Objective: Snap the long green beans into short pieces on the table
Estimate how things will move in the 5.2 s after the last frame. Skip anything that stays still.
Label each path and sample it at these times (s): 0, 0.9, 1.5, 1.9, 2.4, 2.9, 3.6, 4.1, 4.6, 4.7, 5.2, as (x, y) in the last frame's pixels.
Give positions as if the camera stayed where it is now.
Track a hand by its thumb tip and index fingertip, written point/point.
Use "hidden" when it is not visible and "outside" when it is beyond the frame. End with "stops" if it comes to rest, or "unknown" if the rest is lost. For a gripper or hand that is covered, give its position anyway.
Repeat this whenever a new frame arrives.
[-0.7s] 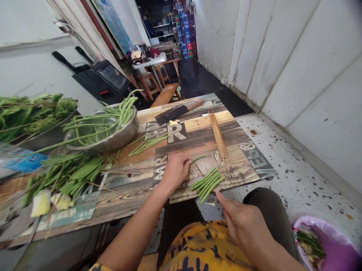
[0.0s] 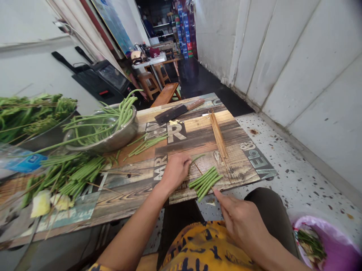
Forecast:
bamboo skewer threaded with green bean pieces: (205, 182) (197, 166) (196, 166) (195, 165) (201, 177) (205, 180) stops
short green bean piece: hidden hidden (152, 143) (156, 141) (189, 157) (192, 158) stops
left hand: (190, 161)/(193, 165) (188, 161)/(192, 163) (143, 149)/(146, 148) (150, 150)/(151, 149) (183, 161)/(185, 161) (186, 160)/(187, 160) (187, 160)/(189, 162) stops
right hand: (226, 204)/(213, 189) (210, 181)/(203, 173) (209, 180)/(203, 172) (209, 180)/(202, 172) (220, 195)/(209, 184) (224, 202)/(213, 189) stops

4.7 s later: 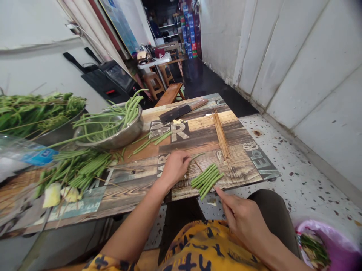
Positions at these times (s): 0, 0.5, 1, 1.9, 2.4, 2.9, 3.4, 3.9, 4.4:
bamboo skewer threaded with green bean pieces: (207, 180) (206, 180) (206, 180) (205, 178) (199, 168) (196, 163) stops
left hand: (190, 159)/(191, 162) (190, 159)/(191, 162) (190, 159)/(191, 161) (190, 159)/(192, 162) (190, 159)/(192, 162) (167, 143)/(171, 144) (182, 163)/(184, 165) (182, 164)/(185, 165) (186, 168)/(186, 166)
right hand: (226, 202)/(215, 187) (225, 201)/(214, 187) (226, 202)/(214, 188) (222, 198)/(212, 186) (214, 184)/(207, 176) (210, 177)/(204, 170) stops

